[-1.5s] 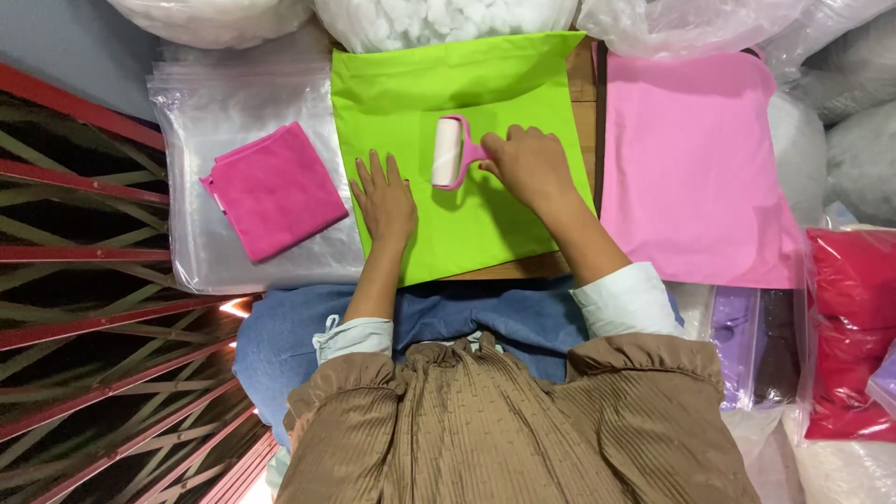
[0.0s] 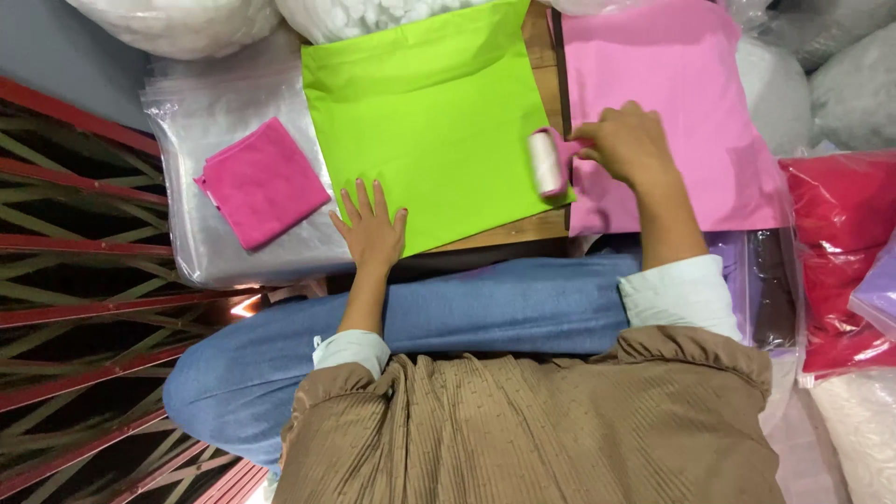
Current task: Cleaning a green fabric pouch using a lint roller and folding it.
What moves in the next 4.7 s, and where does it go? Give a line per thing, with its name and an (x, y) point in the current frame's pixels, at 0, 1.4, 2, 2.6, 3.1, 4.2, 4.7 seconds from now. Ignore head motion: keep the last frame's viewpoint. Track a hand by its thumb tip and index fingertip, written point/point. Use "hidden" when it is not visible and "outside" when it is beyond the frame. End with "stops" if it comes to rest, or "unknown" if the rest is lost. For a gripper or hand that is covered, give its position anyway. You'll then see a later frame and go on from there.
green fabric pouch: (431, 129) (431, 129) (431, 129) (431, 129) (431, 129) (431, 129) (433, 150)
pink lint roller: (566, 157) (503, 197) (515, 133) (542, 74) (563, 72) (636, 109) (650, 106)
left hand: (405, 209)/(376, 184) (418, 234)/(391, 208) (407, 196)/(377, 174) (382, 161)/(355, 140) (386, 158)/(360, 133) (468, 193)/(448, 166) (533, 170)/(548, 158)
right hand: (575, 157)/(572, 144) (526, 192)/(519, 177) (534, 134)/(532, 117) (546, 76)/(551, 63) (569, 72)/(577, 59) (660, 135)/(668, 115) (549, 200)/(568, 190)

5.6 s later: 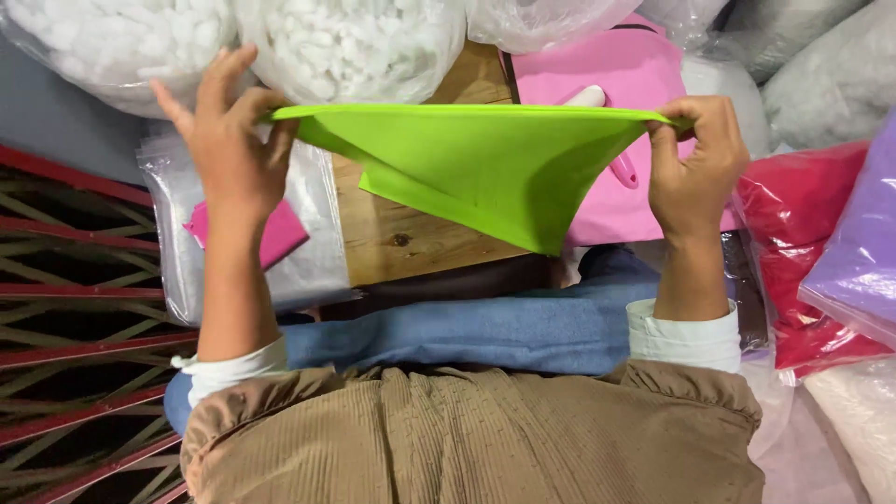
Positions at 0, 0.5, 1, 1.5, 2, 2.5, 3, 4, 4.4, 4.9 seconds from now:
green fabric pouch: (483, 165) (391, 156) (402, 169) (404, 185) (404, 185) (404, 185) (404, 185) (399, 180) stops
pink lint roller: (605, 126) (605, 126) (605, 126) (590, 133) (457, 126) (504, 118) (490, 161) (492, 165) (444, 205) (429, 243)
left hand: (297, 117)/(287, 114) (175, 77)/(168, 78) (272, 101)/(253, 82) (367, 210)/(358, 193) (357, 180)/(349, 164) (360, 171)/(344, 147) (365, 215)/(346, 194) (411, 193)/(399, 171) (399, 203)/(386, 181) (376, 241)/(358, 221)
right hand: (658, 116)/(661, 123) (553, 23)/(549, 14) (482, 51)/(480, 28) (593, 170)/(622, 152) (482, 132)/(477, 114) (514, 123)/(520, 110) (510, 167)/(508, 149) (515, 172)/(513, 154) (478, 207)/(471, 191) (462, 242)/(455, 227)

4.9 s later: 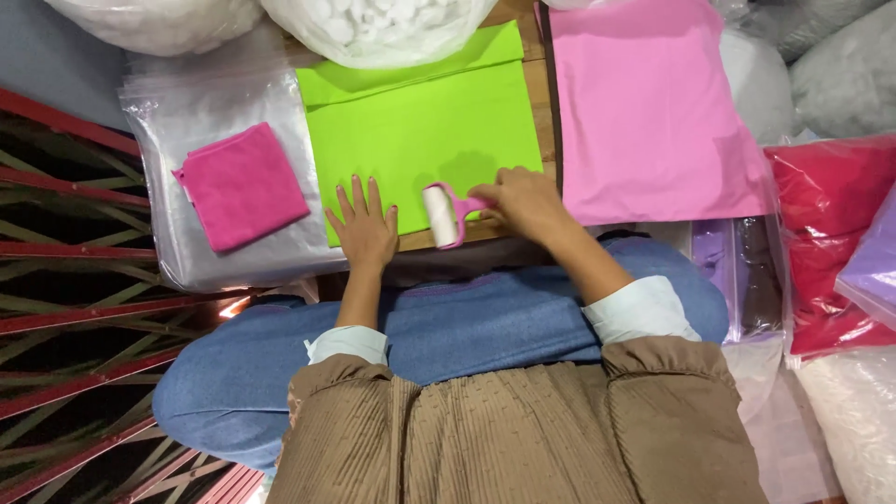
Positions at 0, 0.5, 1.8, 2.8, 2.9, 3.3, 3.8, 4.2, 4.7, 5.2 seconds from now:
green fabric pouch: (420, 136) (420, 136) (420, 136) (446, 174) (440, 154) outside (440, 119) (446, 155) (446, 155) (435, 155)
pink lint roller: (459, 210) (487, 208) (581, 100) (641, 101) stops
left hand: (392, 204)/(372, 181) (432, 195)/(409, 169) (379, 168)/(358, 149) (429, 128)/(411, 115) (375, 88)/(366, 85) outside (349, 214)/(350, 213) (398, 186)/(375, 170) (335, 84)/(325, 63) (323, 75)/(324, 71)
right hand: (490, 211)/(482, 194) (515, 206)/(507, 188) (609, 107)/(610, 86) (536, 65)/(526, 69) (568, 37)/(561, 39) outside (558, 179)/(538, 174) (521, 169)/(528, 156) (512, 74)/(508, 34) (509, 95)/(511, 68)

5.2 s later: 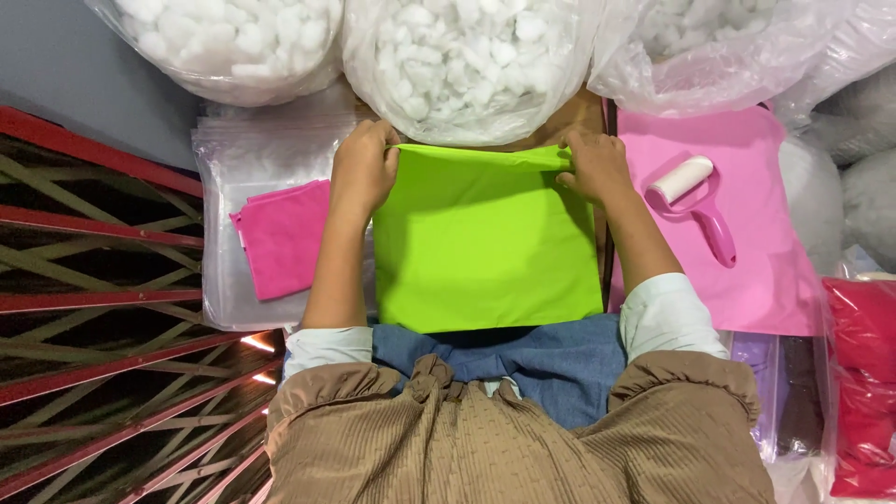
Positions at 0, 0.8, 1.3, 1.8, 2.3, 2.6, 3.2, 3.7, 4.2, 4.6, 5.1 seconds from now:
green fabric pouch: (486, 235) (484, 216) (484, 246) stops
pink lint roller: (694, 202) (694, 202) (694, 202) (693, 194) (517, 230) (599, 228) (536, 291) (557, 296) (581, 297) (621, 273) (614, 270)
left hand: (392, 153)/(393, 149) (434, 167)/(427, 128) (428, 291)/(429, 245) (434, 270)/(422, 236) (444, 233)/(429, 206) (446, 248)/(428, 220) (444, 278)/(424, 253) (458, 256)/(435, 231) (456, 279)/(432, 253) (470, 287)/(448, 257) (450, 287)/(432, 263)
right hand: (563, 178)/(568, 153) (573, 144)/(570, 112) (638, 253)/(650, 226) (703, 218)/(724, 213) (544, 234)/(537, 220) (621, 241)/(620, 223) (563, 302)/(559, 283) (585, 310)/(580, 290) (605, 303)/(600, 284) (637, 281)/(633, 262) (627, 274)/(622, 257)

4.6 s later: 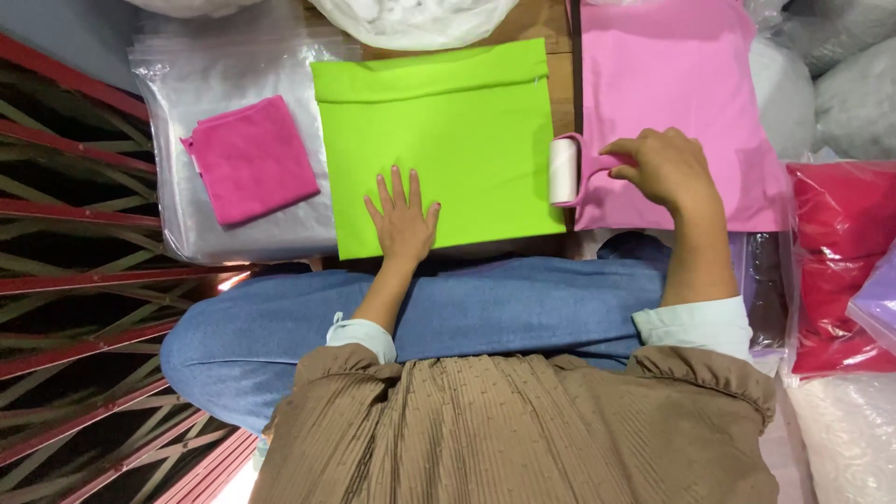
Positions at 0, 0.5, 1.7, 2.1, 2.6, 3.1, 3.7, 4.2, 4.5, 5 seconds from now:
green fabric pouch: (441, 150) (441, 150) (441, 150) (447, 154) (451, 108) (447, 165) stops
pink lint roller: (585, 168) (577, 163) (627, 105) (627, 105) (627, 105) (619, 117) (462, 176) (462, 139) (559, 101) (578, 74)
left hand: (437, 201)/(413, 173) (417, 202)/(397, 181) (407, 150)/(396, 129) (352, 123)/(353, 113) (343, 24)/outside (431, 155)/(403, 121) (407, 185)/(394, 158) (411, 153)/(393, 129) (388, 150)/(367, 126) (377, 140)/(354, 113)
right hand: (602, 175)/(597, 158) (591, 168)/(586, 153) (539, 125)/(537, 111) (545, 99)/(542, 101) (568, 7)/outside (657, 146)/(660, 118) (502, 170)/(494, 155) (504, 141)/(502, 126) (583, 109)/(586, 93) (601, 89)/(606, 73)

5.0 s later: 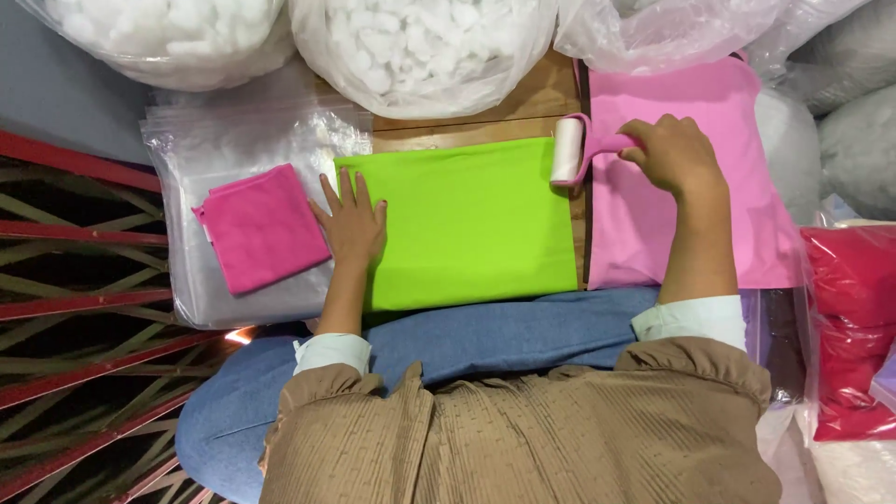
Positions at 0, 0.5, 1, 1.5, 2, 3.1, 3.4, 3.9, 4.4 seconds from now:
green fabric pouch: (462, 225) (462, 225) (462, 225) (462, 225) (462, 225) (578, 291) (538, 298) (479, 192) (458, 173)
pink lint roller: (588, 147) (578, 174) (595, 225) (646, 208) (660, 172) stops
left hand: (387, 204)/(364, 177) (410, 192)/(390, 166) (418, 244)/(394, 220) (458, 250)/(438, 221) (549, 247)/(556, 242) (493, 245)/(498, 236) (360, 276)/(366, 269) (291, 102)/(288, 93) (363, 167)/(351, 136)
right hand: (611, 158)/(614, 141) (606, 182)/(606, 163) (623, 234)/(621, 214) (691, 231)/(691, 210) (600, 251)/(614, 242) (629, 271)/(635, 262) (725, 250)/(727, 233) (637, 62)/(629, 59) (621, 108)/(634, 75)

